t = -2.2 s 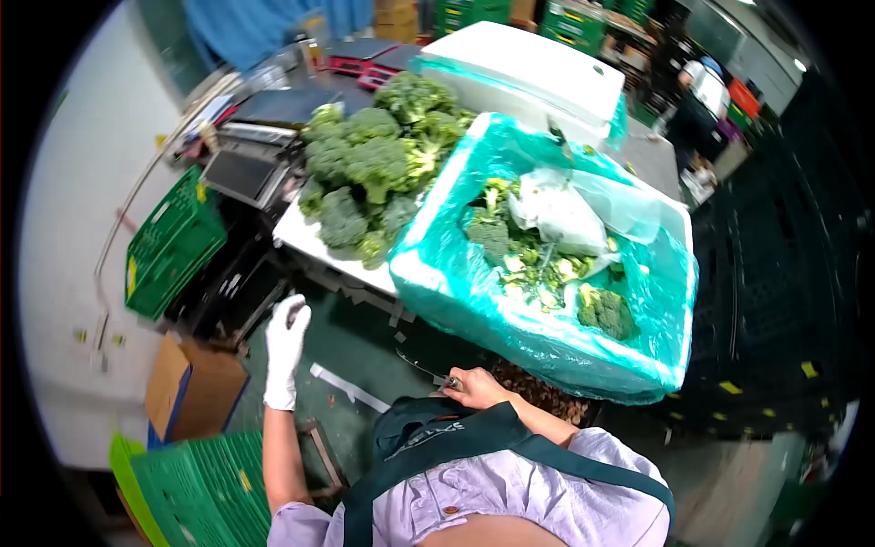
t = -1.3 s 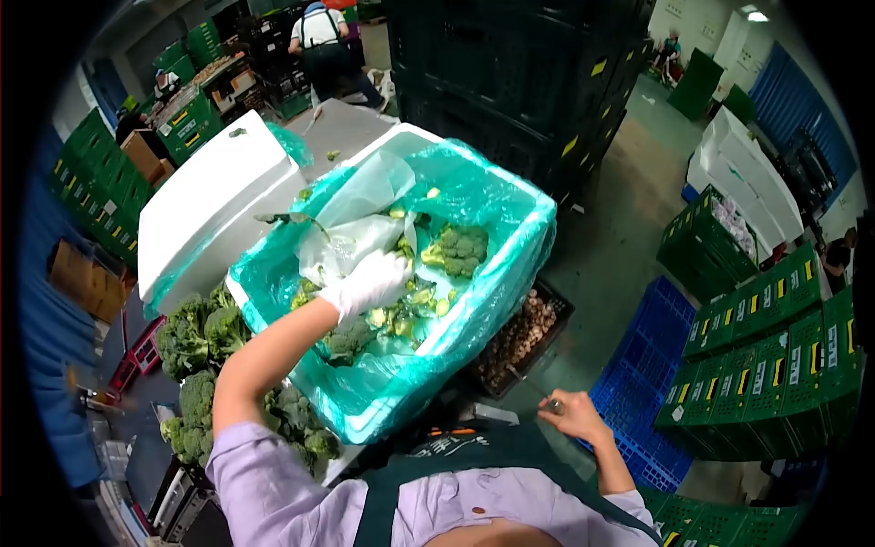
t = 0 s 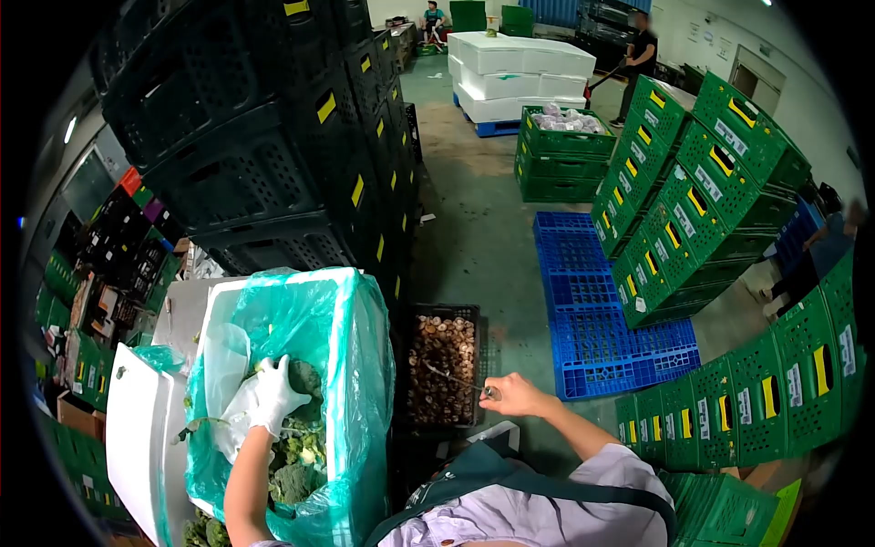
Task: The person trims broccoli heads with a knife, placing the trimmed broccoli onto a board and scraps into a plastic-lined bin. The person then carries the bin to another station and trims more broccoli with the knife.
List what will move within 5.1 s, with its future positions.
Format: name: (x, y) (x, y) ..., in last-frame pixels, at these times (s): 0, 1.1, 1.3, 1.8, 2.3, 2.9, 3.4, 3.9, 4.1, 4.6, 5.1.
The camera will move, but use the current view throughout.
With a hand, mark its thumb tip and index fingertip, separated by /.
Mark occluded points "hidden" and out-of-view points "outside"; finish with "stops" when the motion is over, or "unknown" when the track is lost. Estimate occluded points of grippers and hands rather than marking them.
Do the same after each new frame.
curved knife: (461, 382) (475, 354) (398, 342) (273, 418) (264, 426) (257, 418) (246, 430) (246, 429) (248, 431) (267, 431) (239, 421)
broccoli head: (301, 380) (246, 414) (249, 424) (228, 458) (225, 459) (230, 467) (220, 474) (222, 471) (225, 467) (224, 463) (217, 468)
left hand: (306, 402)/(282, 358) (236, 423)/(211, 403) (223, 432)/(236, 423) (208, 473)/(219, 447) (214, 478)/(215, 453) (223, 482)/(205, 454) (225, 486)/(199, 465) (231, 480)/(200, 465) (217, 480)/(210, 455) (208, 479)/(213, 456) (205, 482)/(199, 458)
right hand: (482, 405)/(491, 394) (482, 388)/(492, 378) (415, 385)/(422, 375) (283, 439)/(282, 427) (276, 444)/(276, 434) (288, 440)/(294, 427) (264, 443)/(278, 438) (264, 439)/(279, 437) (262, 438)/(278, 439) (284, 443)/(298, 441) (270, 437)/(286, 424)

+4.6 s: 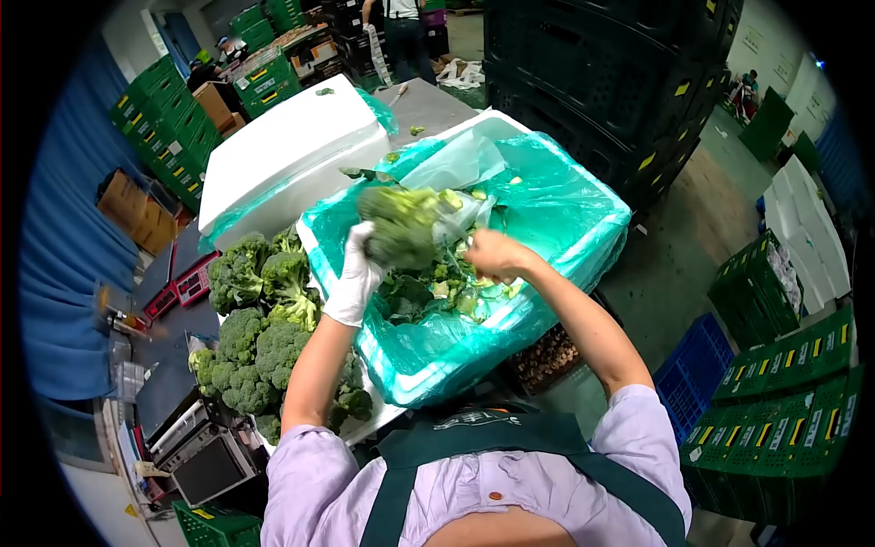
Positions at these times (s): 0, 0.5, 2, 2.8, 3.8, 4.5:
curved knife: (469, 242) (486, 211) (496, 252) (513, 240) (506, 240) (506, 203)
broccoli head: (401, 226) (391, 223) (414, 216) (414, 210) (420, 211) (390, 213)
left hand: (367, 222)/(386, 213) (364, 222)/(372, 201) (392, 212)/(406, 176) (398, 218)/(412, 171) (404, 217)/(418, 172) (372, 249)/(396, 213)
right hand: (472, 264)/(485, 274) (506, 249)/(522, 254) (522, 267)/(526, 259) (535, 253)/(539, 244) (536, 242)/(532, 240) (539, 224)/(548, 216)

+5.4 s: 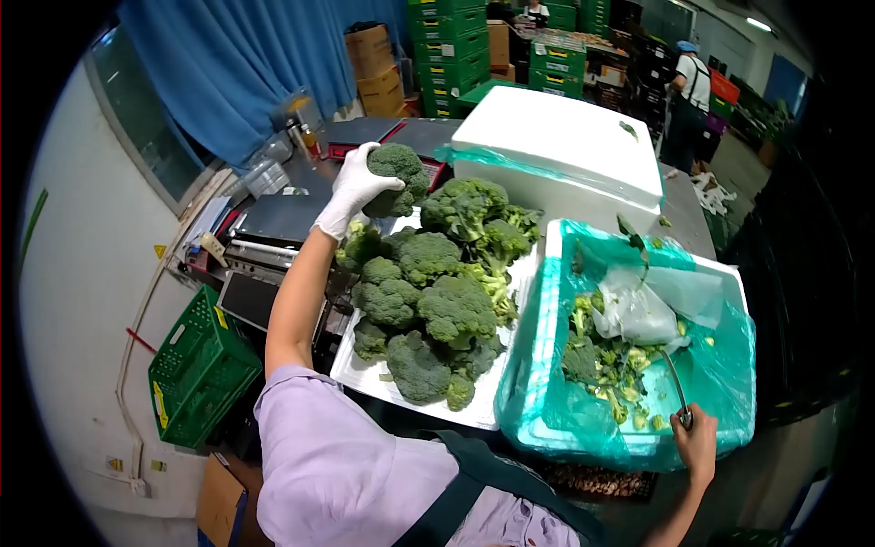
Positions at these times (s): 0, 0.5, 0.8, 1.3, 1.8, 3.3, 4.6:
curved knife: (678, 387) (667, 385) (676, 389) (733, 393) (737, 428) (740, 432) (737, 418)
broccoli head: (395, 179) (412, 198) hidden hidden hidden hidden hidden
broccoli head: (581, 360) (581, 360) (581, 360) (581, 360) (581, 360) (586, 366) (634, 302)
crumpled translucent white plastic bag: (636, 310) (636, 310) (636, 310) (636, 310) (653, 319) (696, 390) (696, 390)
left hand: (398, 184)/(378, 147) (415, 202)/(398, 180) (415, 206)/(417, 200) (630, 299)/(644, 283) (678, 342)/(676, 339) (579, 374)/(601, 371) (638, 292)/(658, 281)
right hand: (672, 421)/(684, 423) (660, 417)/(672, 420) (670, 419)/(679, 423) (707, 396)/(704, 405) (706, 412)/(701, 418) (710, 416)/(703, 420) (705, 410)/(700, 416)

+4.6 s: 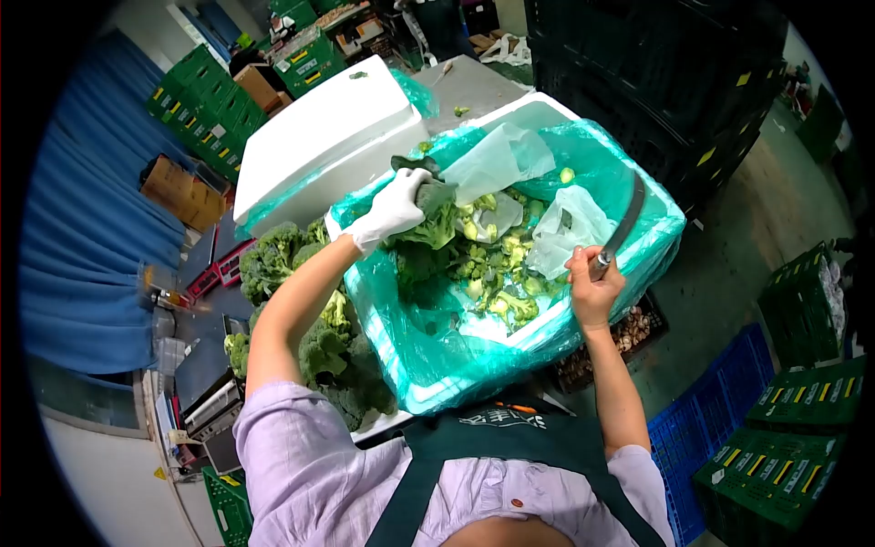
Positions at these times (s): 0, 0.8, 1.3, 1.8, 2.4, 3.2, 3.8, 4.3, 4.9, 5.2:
curved knife: (626, 226) (489, 226) (498, 231) (483, 259) (535, 241) (527, 269) (530, 255) (522, 239) (532, 260) (548, 225)
broccoli head: (429, 216) (439, 226) (415, 200) (396, 202) (399, 214) (373, 225) (298, 250) (191, 332) (238, 324) hidden
left hand: (423, 207)/(432, 181) (420, 219)/(425, 209) (395, 203)/(387, 166) (377, 191)/(383, 176) (391, 201)/(398, 174) (327, 225)/(349, 216) (300, 270)/(282, 233) (197, 348)/(177, 325) (236, 317)/(235, 291) (228, 269)/(228, 256)
right hand: (575, 250)/(578, 258) (521, 250)/(521, 245) (513, 262)/(523, 258) (526, 274)/(533, 268) (565, 250)/(566, 250) (525, 276)/(541, 270) (529, 274)/(545, 272) (534, 274)/(546, 275) (532, 273)/(545, 275) (541, 267)/(554, 271)

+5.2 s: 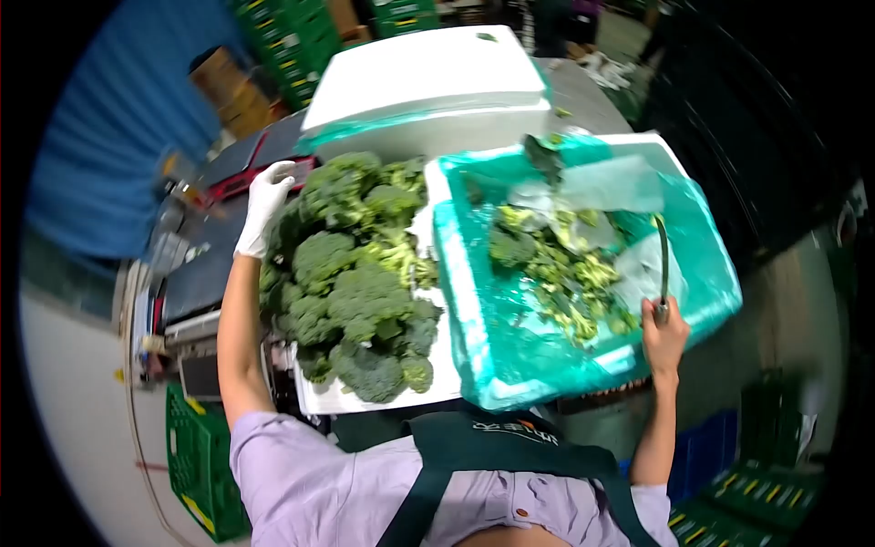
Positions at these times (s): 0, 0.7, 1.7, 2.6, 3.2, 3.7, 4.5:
curved knife: (664, 269) (686, 275) (688, 276) (686, 280) (638, 251) (612, 243) (581, 278)
broccoli head: (511, 242) (518, 244) (590, 211) (590, 204) (584, 207) (577, 209) (571, 194)
left hand: (291, 180)/(294, 165) (513, 251)/(537, 244) (577, 218)/(598, 183) (578, 203)/(596, 171) (581, 192)/(560, 157) (569, 205)/(547, 159) (572, 192)/(543, 143)
right hand: (646, 303)/(654, 310) (659, 302)/(662, 311) (661, 302)/(664, 313) (656, 303)/(662, 313) (637, 297)/(651, 293) (611, 273)/(622, 272) (585, 302)/(586, 317)

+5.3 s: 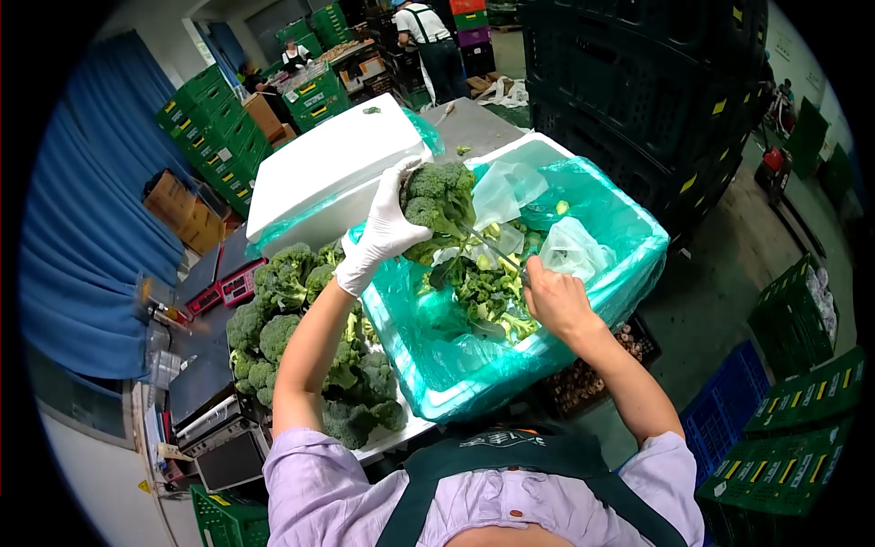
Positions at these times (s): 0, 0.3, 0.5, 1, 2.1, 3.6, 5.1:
curved knife: (499, 253) (502, 253) (491, 252) (533, 267) (447, 281) (477, 259) (464, 265)
broccoli head: (439, 206) (449, 209) (452, 214) (381, 216) (359, 247) (391, 229) (388, 226)
left hand: (430, 226)/(418, 161) (437, 235)/(432, 172) (440, 248)/(442, 195) (378, 246)/(357, 195) (325, 268)/(322, 205) (362, 239)/(358, 187) (376, 225)/(361, 184)
right hand: (531, 284)/(537, 276) (530, 275)/(530, 271) (525, 276)/(524, 274) (542, 282)/(549, 275) (474, 317)/(487, 302) (503, 284)/(512, 275) (493, 290)/(509, 277)

